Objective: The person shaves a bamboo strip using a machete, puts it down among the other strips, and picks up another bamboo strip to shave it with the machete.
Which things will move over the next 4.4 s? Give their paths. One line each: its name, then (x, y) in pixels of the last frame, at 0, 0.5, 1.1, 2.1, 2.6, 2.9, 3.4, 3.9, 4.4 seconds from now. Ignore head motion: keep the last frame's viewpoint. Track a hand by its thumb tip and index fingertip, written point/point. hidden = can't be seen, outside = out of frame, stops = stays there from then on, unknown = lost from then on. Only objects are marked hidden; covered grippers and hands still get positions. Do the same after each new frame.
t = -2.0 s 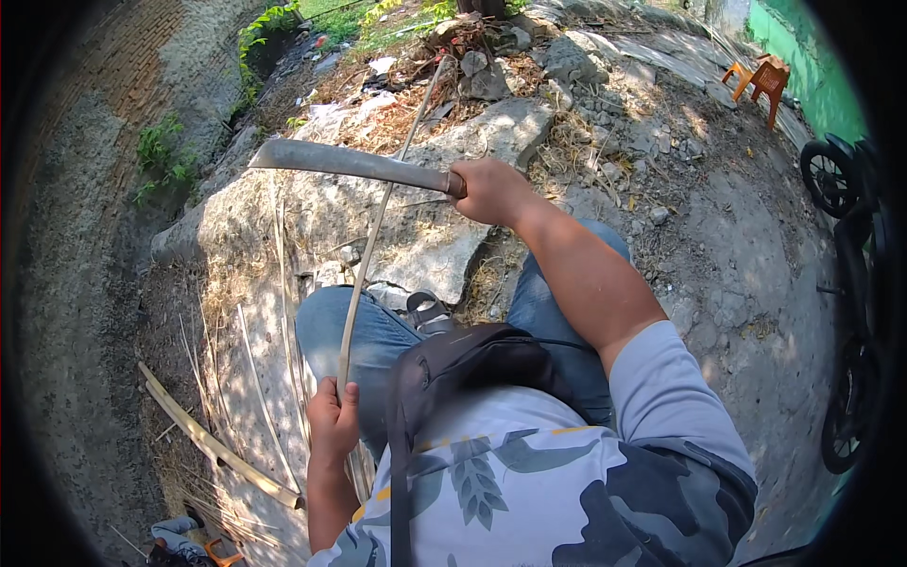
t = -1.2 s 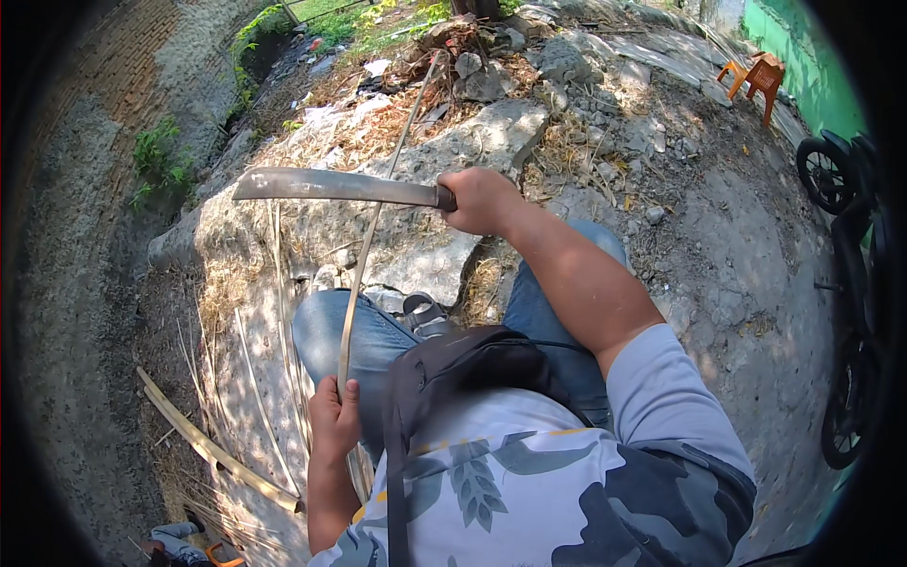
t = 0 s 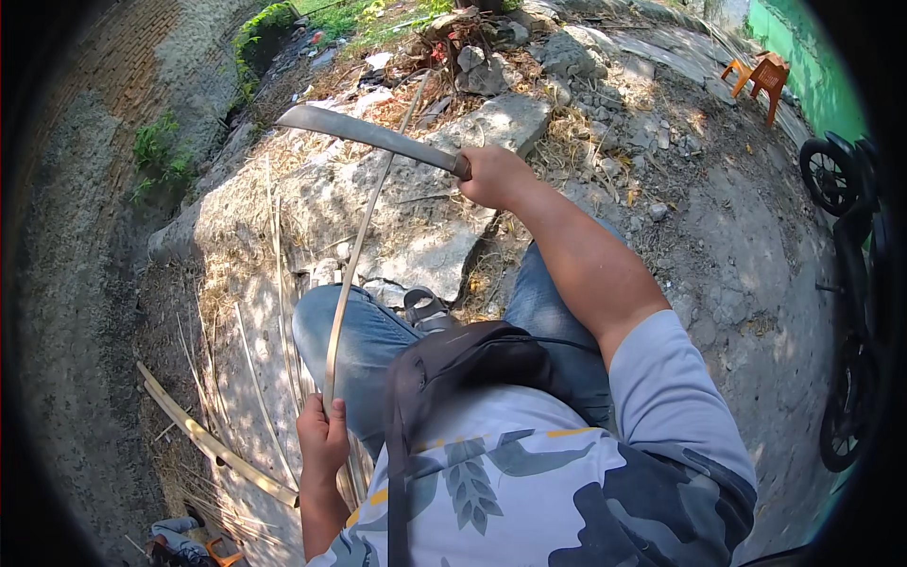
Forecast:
machete: (380, 137) (355, 214) (352, 244) (342, 251) (378, 139) (366, 299) (367, 148) (361, 213) (355, 269)
thin bamboo strip: (364, 227) (368, 228) (373, 220) (357, 215) (372, 223) (377, 221) (356, 209) (359, 204) (368, 206)
left hand: (341, 396)/(339, 403) (358, 395)/(343, 404) (379, 401)/(358, 402) (364, 396)/(350, 397) (357, 412)/(343, 412) (368, 393)/(351, 397) (355, 403)/(340, 402) (356, 410)/(342, 409) (364, 392)/(351, 392)
right hand: (461, 185)/(467, 176) (455, 214)/(453, 205) (446, 226)/(446, 217) (433, 235)/(435, 227) (458, 189)/(463, 179) (445, 254)/(432, 247) (452, 197)/(456, 186) (455, 211)/(449, 200) (444, 243)/(434, 234)

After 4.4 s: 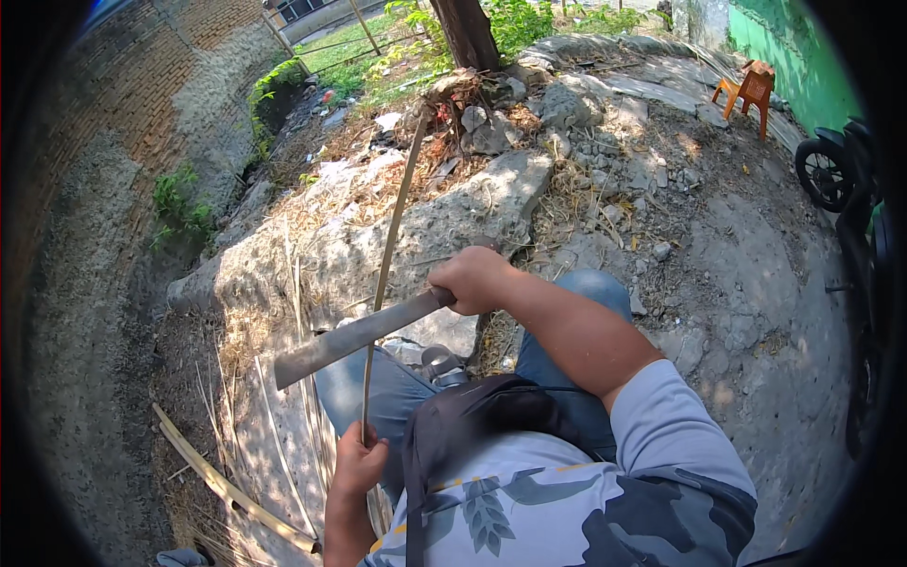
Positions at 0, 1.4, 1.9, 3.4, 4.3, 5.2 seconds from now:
machete: (376, 326) (382, 264) (381, 311) (379, 302) (372, 315) (382, 211)
thin bamboo strip: (385, 266) (391, 279) (398, 284) (399, 280) (399, 272) (383, 279)
right hand: (458, 300)/(448, 292) (467, 271)/(464, 262) (460, 291)/(451, 283) (460, 289)/(452, 281) (459, 286)/(450, 276) (463, 254)/(469, 243)

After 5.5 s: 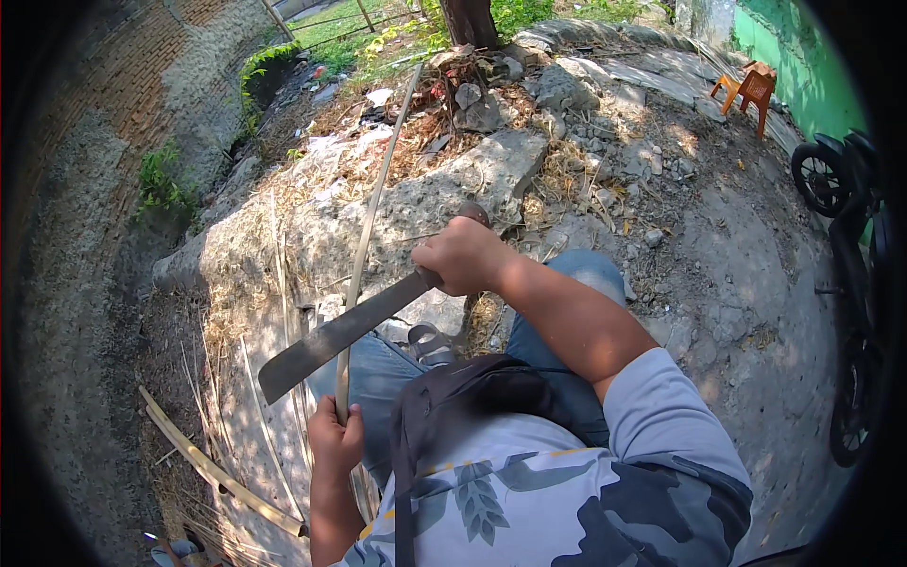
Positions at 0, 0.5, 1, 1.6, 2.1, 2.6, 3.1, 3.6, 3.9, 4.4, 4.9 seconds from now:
machete: (363, 318) (352, 229) (425, 134) (393, 152) (395, 167) (451, 91) (478, 137) (432, 187) (433, 197) (442, 197) (450, 205)
thin bamboo strip: (364, 238) (363, 246) (371, 272) (343, 289) (216, 358) (298, 353) hidden hidden hidden hidden hidden
left hand: (353, 405)/(346, 410) (353, 405)/(346, 408) (346, 433)/(341, 432) (324, 457)/(318, 459) (296, 466)/(292, 466) (329, 477)/(314, 475) (382, 465)/(358, 467) (384, 471)/(360, 470) (381, 475)/(364, 477) (379, 483)/(365, 487) (368, 482)/(352, 486)
right hand: (436, 270)/(437, 263) (447, 247)/(448, 236) (465, 213)/(475, 203) (445, 231)/(464, 224) (478, 192)/(482, 178) (499, 179)/(514, 172) (524, 211)/(540, 200) (493, 233)/(505, 213) (492, 240)/(504, 221) (500, 240)/(511, 219) (513, 243)/(520, 222)

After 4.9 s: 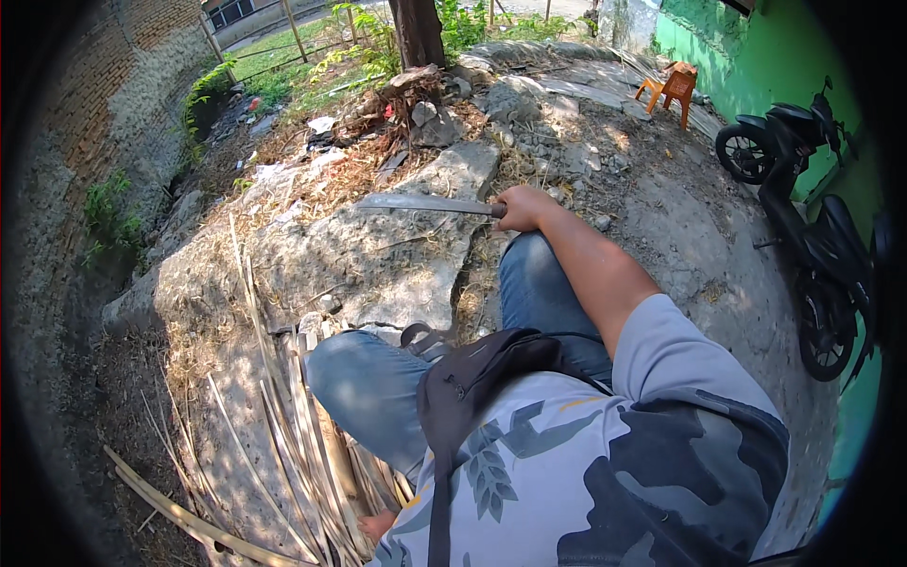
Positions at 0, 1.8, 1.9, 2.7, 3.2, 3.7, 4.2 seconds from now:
machete: (437, 204) (439, 216) (441, 215) (443, 216) (443, 221) (432, 229) (392, 185)
flat bamboo strip: hidden hidden hidden hidden hidden (375, 466) (235, 370)
left hand: (379, 505)/(362, 515) (419, 500)/(401, 498) (418, 499)/(400, 498) (430, 502)/(393, 507) (422, 505)/(409, 511) (405, 519)/(407, 534) (306, 486)/(318, 491)
right hand: (499, 231)/(500, 213) (501, 234)/(504, 214) (501, 234)/(503, 214) (502, 235)/(503, 217) (501, 235)/(504, 217) (492, 241)/(493, 223) (461, 226)/(472, 212)

